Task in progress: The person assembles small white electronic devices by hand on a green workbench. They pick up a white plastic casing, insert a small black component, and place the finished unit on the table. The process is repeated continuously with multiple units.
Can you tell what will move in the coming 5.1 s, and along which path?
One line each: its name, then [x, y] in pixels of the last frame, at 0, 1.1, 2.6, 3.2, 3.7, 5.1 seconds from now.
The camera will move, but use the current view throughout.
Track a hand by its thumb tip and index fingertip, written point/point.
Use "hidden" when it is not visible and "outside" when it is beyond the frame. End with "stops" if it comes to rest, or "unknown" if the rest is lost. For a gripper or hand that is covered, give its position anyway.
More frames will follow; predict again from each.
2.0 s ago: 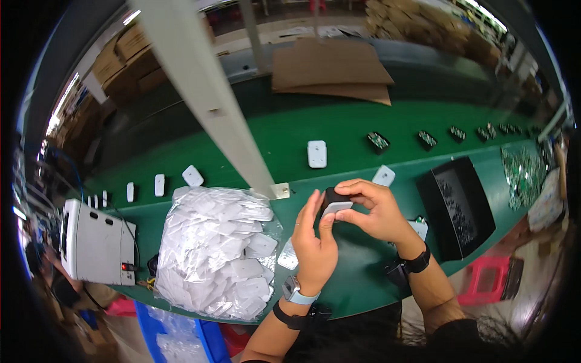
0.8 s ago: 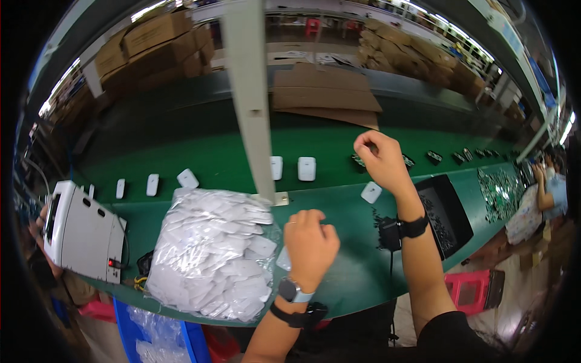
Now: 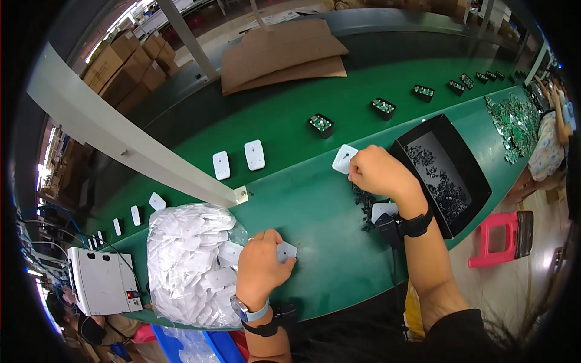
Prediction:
white plastic cover: [286, 251] [291, 218] [290, 217] [295, 213] [280, 204] [293, 209]
black casing with circuit board: [320, 125] [320, 125] [320, 125] [320, 125] [298, 139] [299, 209]
left hand: [290, 258]/[277, 244] [304, 226]/[287, 201] [298, 226]/[280, 202] [289, 213]/[290, 201] [274, 209]/[273, 195] [287, 216]/[285, 199]
right hand: [359, 174]/[360, 175] [348, 177]/[350, 178] [298, 212]/[299, 201] [297, 184]/[302, 168] [310, 137]/[307, 128] [302, 210]/[297, 191]

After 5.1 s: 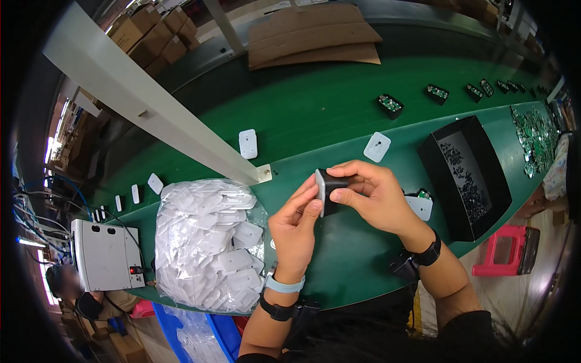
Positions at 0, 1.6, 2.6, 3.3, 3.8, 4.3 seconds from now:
white plastic cover: [320, 192] [327, 186] [327, 193] [328, 203] [327, 219] [328, 230]
black casing with circuit board: [334, 192] hidden [337, 173] [331, 190] [327, 203] [329, 214]
left hand: [316, 199]/[315, 181] [327, 201]/[309, 181] [332, 209]/[308, 187] [332, 210]/[308, 190] [330, 216]/[304, 198] [332, 222]/[306, 207]
right hand: [334, 194]/[329, 174] [333, 188]/[339, 164] [333, 203]/[342, 178] [326, 211]/[336, 192] [322, 222]/[337, 209] [321, 236]/[338, 220]

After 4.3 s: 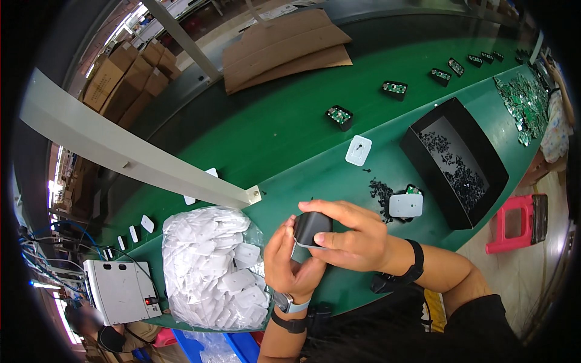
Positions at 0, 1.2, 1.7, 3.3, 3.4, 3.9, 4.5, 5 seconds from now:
white plastic cover: [309, 245] [299, 229] [301, 222] [269, 162] stops
black casing with circuit board: [312, 228] [305, 206] [302, 206] hidden hidden hidden hidden hidden
white plastic cover: hidden hidden hidden [292, 238] [292, 225] [307, 213] stops
left hand: [320, 234]/[289, 225] [299, 224]/[293, 205] [299, 220]/[291, 202] [291, 249]/[282, 230] [294, 238]/[285, 216] [312, 231]/[297, 203] [317, 230]/[305, 211] [315, 230]/[301, 210]
right hand: [308, 250]/[316, 235] [313, 233]/[296, 195] [309, 237]/[302, 201] [376, 162]/[381, 164] [374, 163]/[378, 164] [347, 189]/[349, 185] [322, 215]/[325, 211] [320, 217]/[325, 215]

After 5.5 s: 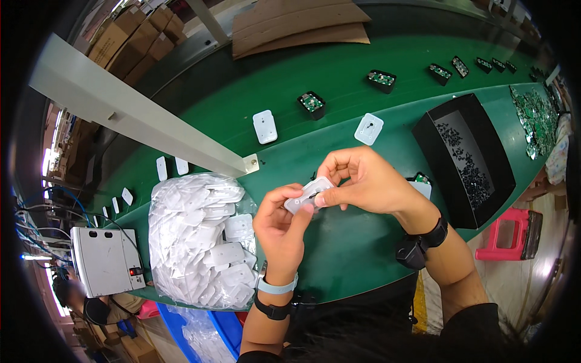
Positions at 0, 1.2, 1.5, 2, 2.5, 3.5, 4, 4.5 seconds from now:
white plastic cover: [309, 195] [282, 179] [293, 174] [307, 176] [304, 175] [301, 179] [297, 115] [284, 112]
black casing with circuit board: [311, 105] [301, 133] [318, 177] [323, 175] [320, 174] [310, 180] hidden hidden
left hand: [309, 204]/[298, 190] [274, 180]/[289, 169] [276, 181]/[294, 165] [301, 191]/[306, 170] [307, 196]/[303, 173] [311, 200]/[300, 178] [304, 191]/[285, 173] [272, 206]/[263, 190]
right hand: [318, 204]/[319, 186] [330, 133]/[324, 110] [338, 168]/[314, 145] [323, 177]/[324, 157] [319, 182]/[315, 160] [320, 185]/[309, 163] [301, 113]/[298, 99] [349, 108]/[349, 106]

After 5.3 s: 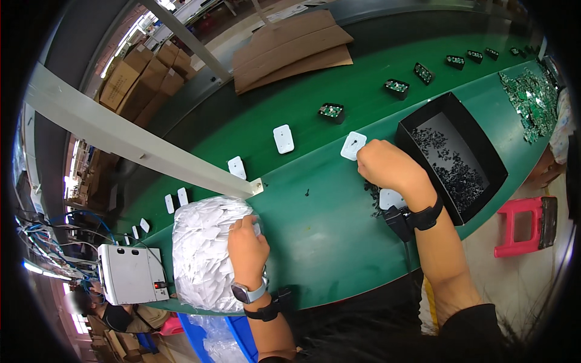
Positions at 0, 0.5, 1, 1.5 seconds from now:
white plastic cover: [256, 228] [281, 211] [299, 211] [302, 202]
left hand: [256, 236]/[253, 220] [265, 199]/[268, 191] [289, 201]/[295, 177] [295, 195]/[296, 180]
right hand: [368, 166]/[370, 163] [320, 183]/[326, 180] [313, 196]/[320, 195] [310, 201]/[316, 193]

